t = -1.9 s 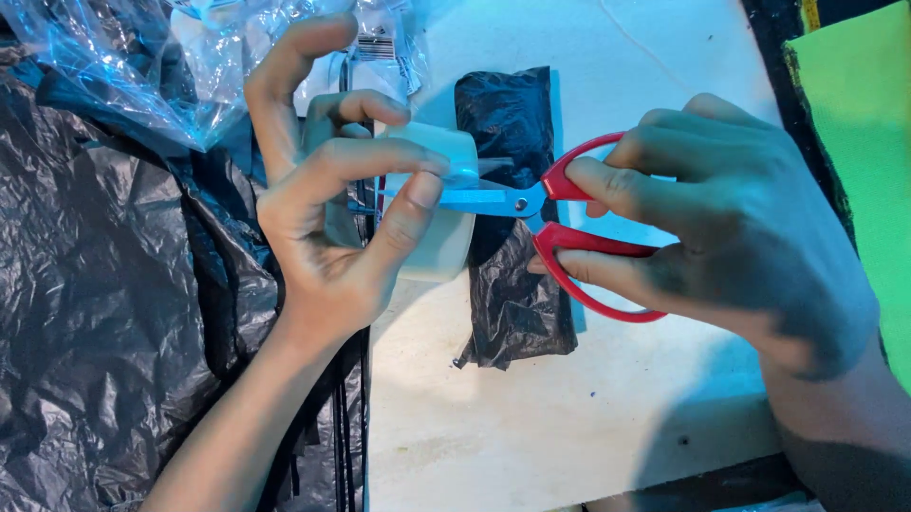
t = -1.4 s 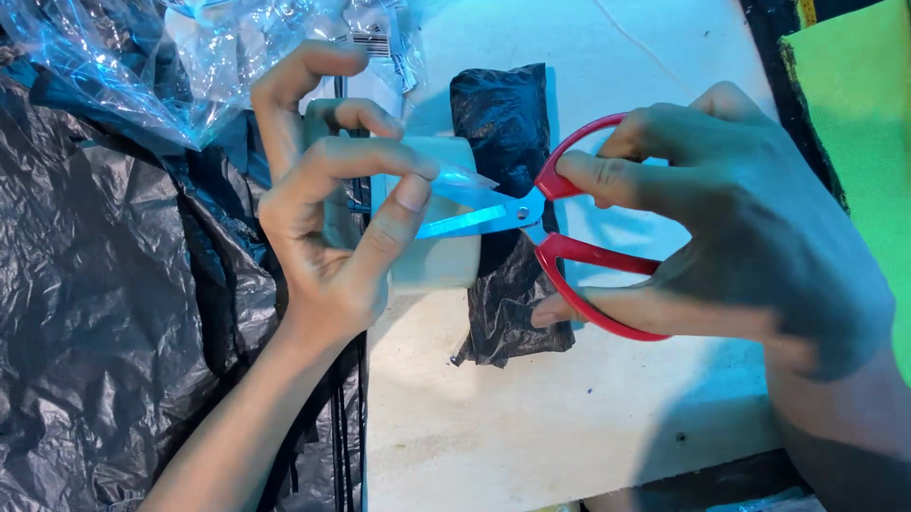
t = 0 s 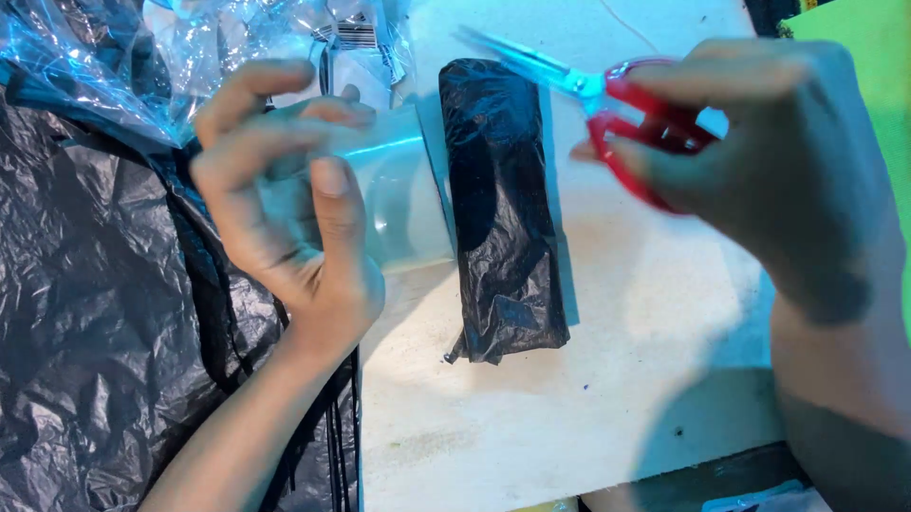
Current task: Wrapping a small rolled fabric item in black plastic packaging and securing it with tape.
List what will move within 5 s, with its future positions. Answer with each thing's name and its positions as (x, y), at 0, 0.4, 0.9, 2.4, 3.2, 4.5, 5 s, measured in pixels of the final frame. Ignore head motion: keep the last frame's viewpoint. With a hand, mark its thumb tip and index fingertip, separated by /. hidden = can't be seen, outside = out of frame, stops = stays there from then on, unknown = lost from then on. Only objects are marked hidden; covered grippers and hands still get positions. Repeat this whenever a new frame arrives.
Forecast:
red-handled scissors: (609, 98) (636, 50) stops
roll of clear tape: (387, 192) (389, 200) (515, 108) outside stops
black plastic-wrapped package: (503, 210) (503, 210) (503, 210) (505, 174) (504, 265) (494, 235) (489, 230)
piece of clear tape: (382, 158) (335, 188) (262, 235) hidden (426, 50) (492, 190) (494, 215)
left hand: (328, 166)/(322, 136) (350, 160)/(247, 114) (357, 238)/(244, 213) (509, 229)/(336, 67) (516, 263)/(416, 82) (499, 232)/(480, 111) (440, 234)/(491, 138)
right hand: (596, 161)/(628, 95) (602, 97)/(646, 72) (536, 197)/(570, 167) (514, 167)/(575, 19) (624, 130)/(609, 71) (519, 186)/(512, 143) (509, 205)/(506, 163)

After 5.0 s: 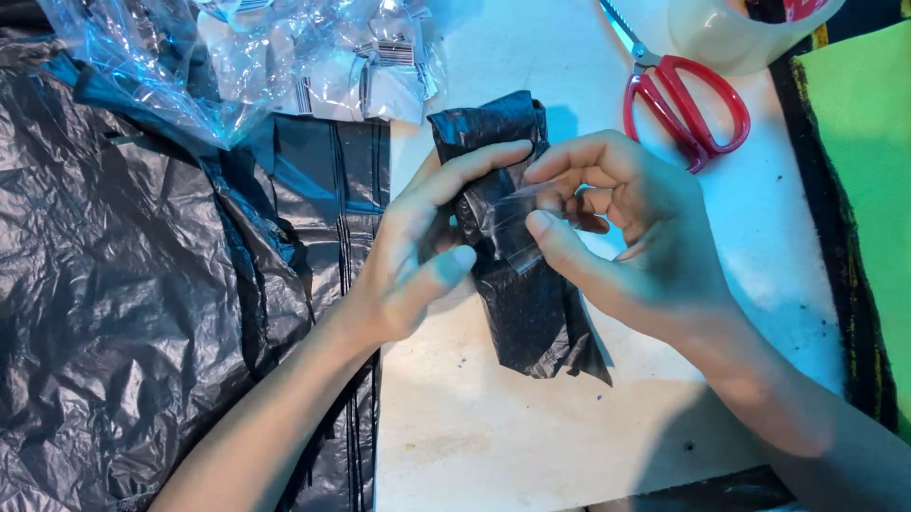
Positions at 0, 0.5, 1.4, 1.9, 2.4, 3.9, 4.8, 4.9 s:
black plastic-wrapped package: (512, 239) (510, 250) (510, 244) (512, 244) (517, 242) (517, 259) (552, 164) (598, 158)
piece of clear tape: (518, 225) (531, 221) (504, 244) (509, 241) (514, 240) (517, 259) (520, 171) (548, 198)
left hand: (473, 239)/(520, 152) (486, 233)/(509, 147) (498, 268)/(515, 147) (505, 254)/(520, 147) (505, 259)/(518, 148) (479, 247)/(523, 164) (436, 180)/(388, 70) (475, 203)/(452, 103)
right hand: (533, 216)/(532, 176) (568, 191)/(578, 151) (508, 239)/(527, 239) (507, 246)/(530, 233) (537, 230)/(562, 218) (552, 242)/(555, 225) (609, 188)/(624, 110) (645, 139)/(667, 79)

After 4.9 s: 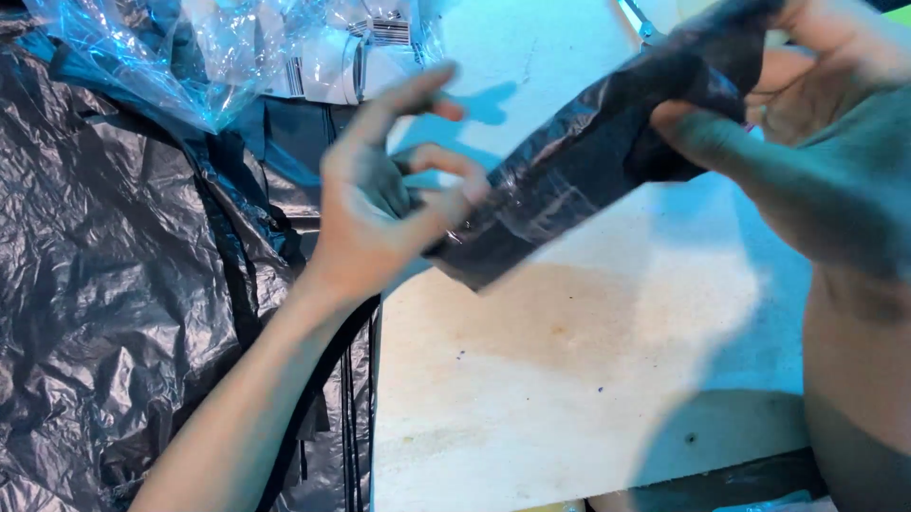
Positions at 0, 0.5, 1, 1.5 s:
black plastic-wrapped package: (605, 142) (541, 220) (519, 227) (518, 254)
piece of clear tape: (552, 185) (516, 277) (508, 288) (505, 285)
left hand: (476, 189)/(453, 84) (499, 227)/(505, 197) (488, 185)/(468, 221) (508, 217)/(471, 192)
right hand: (655, 123)/(679, 58) (571, 166)/(583, 161) (563, 157)/(555, 131) (526, 189)/(567, 118)

